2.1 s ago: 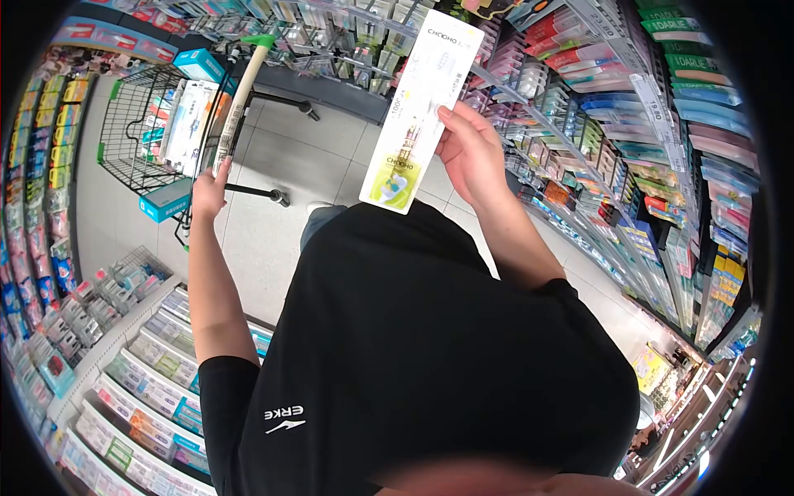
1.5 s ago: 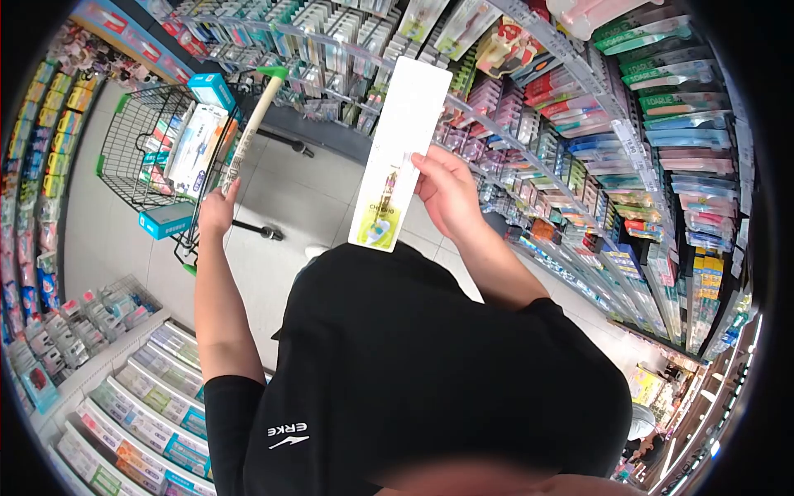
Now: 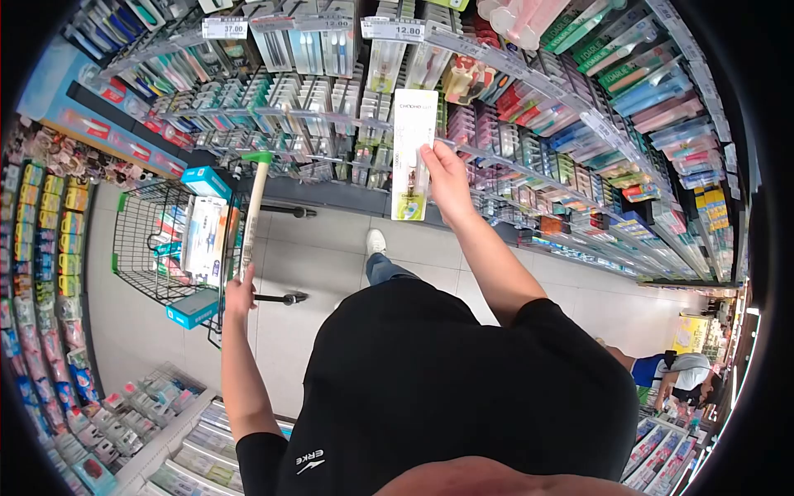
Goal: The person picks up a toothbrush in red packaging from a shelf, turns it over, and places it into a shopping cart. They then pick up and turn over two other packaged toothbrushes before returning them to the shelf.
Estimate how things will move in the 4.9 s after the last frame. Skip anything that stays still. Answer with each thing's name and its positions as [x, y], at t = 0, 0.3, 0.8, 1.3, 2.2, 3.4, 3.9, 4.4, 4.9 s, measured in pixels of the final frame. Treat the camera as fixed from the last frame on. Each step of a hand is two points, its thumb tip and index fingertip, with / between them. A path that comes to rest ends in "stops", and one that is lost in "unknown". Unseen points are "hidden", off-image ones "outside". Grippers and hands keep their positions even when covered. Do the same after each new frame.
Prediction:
white and lime-green toothbrush pack: [413, 154] [401, 104] [395, 84] [398, 77] [404, 68] [396, 74] [401, 54] stops
black wire shopping cart with green trim: [186, 243] [186, 231] [195, 211] [198, 204] [201, 201] [200, 204] [199, 209] [184, 232] [164, 248]
left hand: [252, 264]/[251, 291] [248, 272]/[242, 287] [249, 267]/[244, 282] [250, 263]/[243, 274] [250, 263]/[244, 275] [250, 264]/[242, 275] [247, 267]/[239, 281] [240, 274]/[237, 295] [226, 298]/[225, 317]
right hand: [423, 148]/[413, 150] [411, 102]/[402, 108] [404, 86]/[400, 92] [401, 87]/[402, 93] [406, 77]/[405, 84] [403, 84]/[396, 87] [398, 98]/[405, 92] [374, 162]/[370, 159] [344, 185]/[344, 183]

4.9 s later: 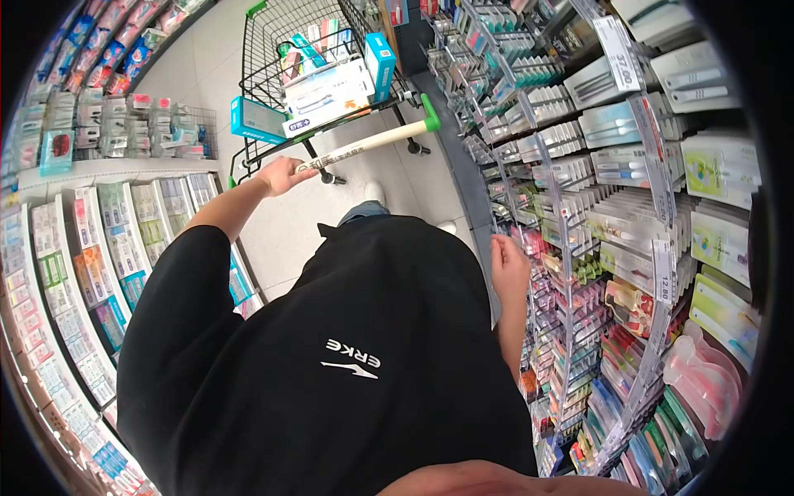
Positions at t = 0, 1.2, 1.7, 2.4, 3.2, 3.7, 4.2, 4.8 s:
pink toothbrush in white and teal pack: hidden hidden [331, 75] [400, 113] [413, 109] [392, 93] [454, 150] [529, 298]
black wire shopping cart with green trim: [316, 77] [299, 69] stops
left hand: [316, 173]/[297, 179] [278, 87]/[279, 82] [288, 103]/[290, 89] [338, 159]/[335, 133] [349, 147]/[359, 145] [349, 141]/[362, 140] [358, 126]/[364, 124] [362, 154]/[365, 150]
right hand: [497, 243]/[498, 239] [441, 296]/[446, 297] [448, 221]/[448, 216] [387, 136]/[388, 121] [379, 177]/[380, 172] [378, 167]/[381, 160] [420, 229]/[425, 227] [461, 308]/[462, 305]

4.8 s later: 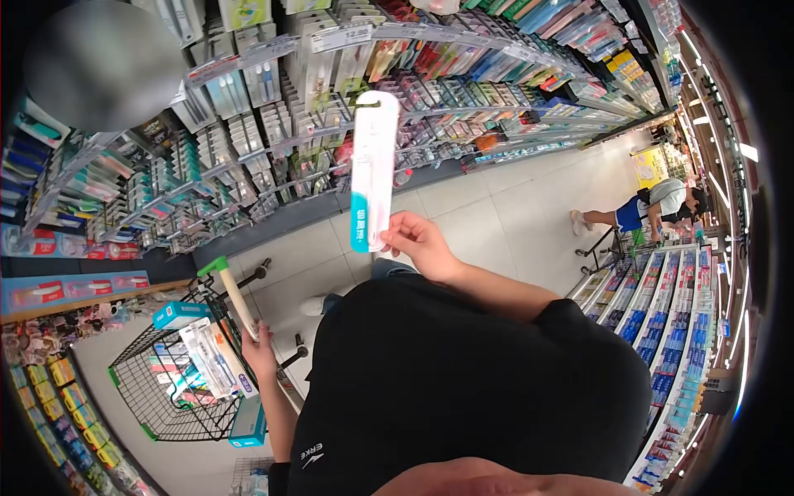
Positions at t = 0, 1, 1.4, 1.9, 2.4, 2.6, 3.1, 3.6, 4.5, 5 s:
pink toothbrush in white and teal pack: [373, 171] [487, 169] [523, 162] [536, 159] [533, 156] [534, 158] [546, 115] [534, 101] [530, 125] [533, 141]
black wire shopping cart with green trim: [189, 372] [231, 362] [241, 350] stops
left hand: [262, 324]/[259, 321] [315, 306]/[307, 319] [329, 289]/[317, 306] [339, 274]/[328, 293] [335, 274]/[322, 292] [335, 273]/[321, 291] [340, 273]/[318, 284] [339, 274]/[318, 286] [332, 275]/[319, 292] [334, 273]/[323, 291]
right hand: [385, 235]/[384, 234] [507, 211]/[502, 211] [527, 202]/[521, 199] [534, 196]/[529, 193] [531, 191]/[527, 188] [534, 194]/[529, 192] [540, 139]/[536, 137] [531, 121]/[528, 120] [529, 151]/[526, 149] [535, 174]/[531, 172]

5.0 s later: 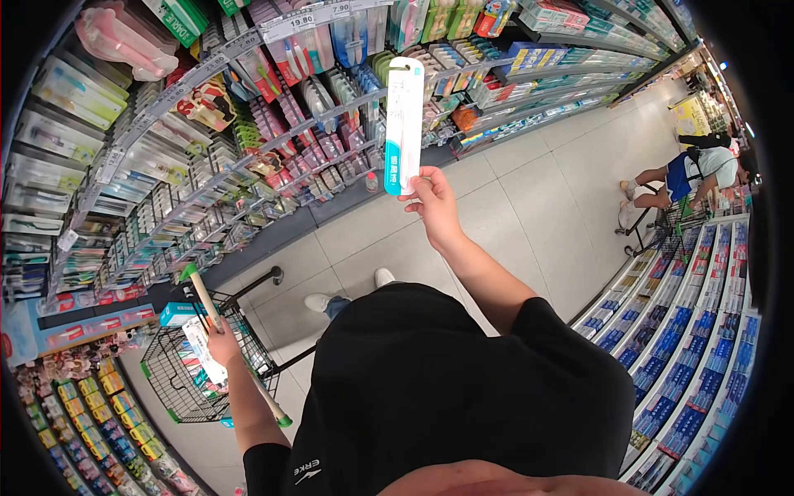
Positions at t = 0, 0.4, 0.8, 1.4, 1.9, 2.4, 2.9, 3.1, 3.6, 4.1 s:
pink toothbrush in white and teal pack: [403, 126] [383, 124] [372, 131] [365, 136] [347, 77] [344, 82] [350, 77] stops
left hand: [222, 316]/[222, 329] [222, 318]/[221, 330] [223, 317]/[220, 328] [230, 326]/[224, 331] [239, 330]/[237, 340] [241, 328]/[230, 330] [243, 328]/[231, 327] [239, 326]/[234, 332] [242, 326]/[234, 330] [234, 317]/[232, 324]
right hand: [413, 178]/[412, 174] [400, 194]/[397, 188] [395, 199]/[392, 190] [389, 185]/[387, 180] [364, 108]/[362, 105] [364, 118]/[362, 116] [368, 118]/[365, 116] [364, 104]/[363, 102] [366, 102]/[366, 99] [370, 100]/[369, 98]

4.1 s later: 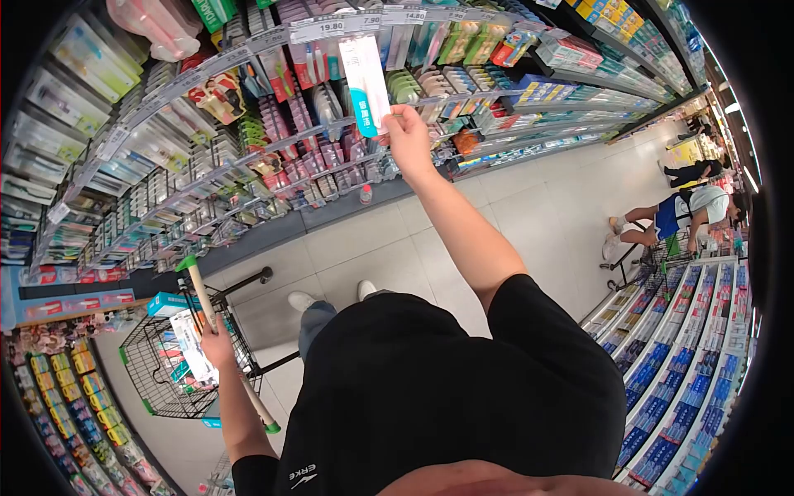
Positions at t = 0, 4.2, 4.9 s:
black wire shopping cart with green trim: [181, 361] [173, 318] [215, 292]
left hand: [219, 315]/[215, 322] [246, 307]/[246, 318] [294, 283]/[291, 297]
right hand: [385, 117]/[383, 114] [416, 269]/[417, 272] [446, 211]/[447, 215]

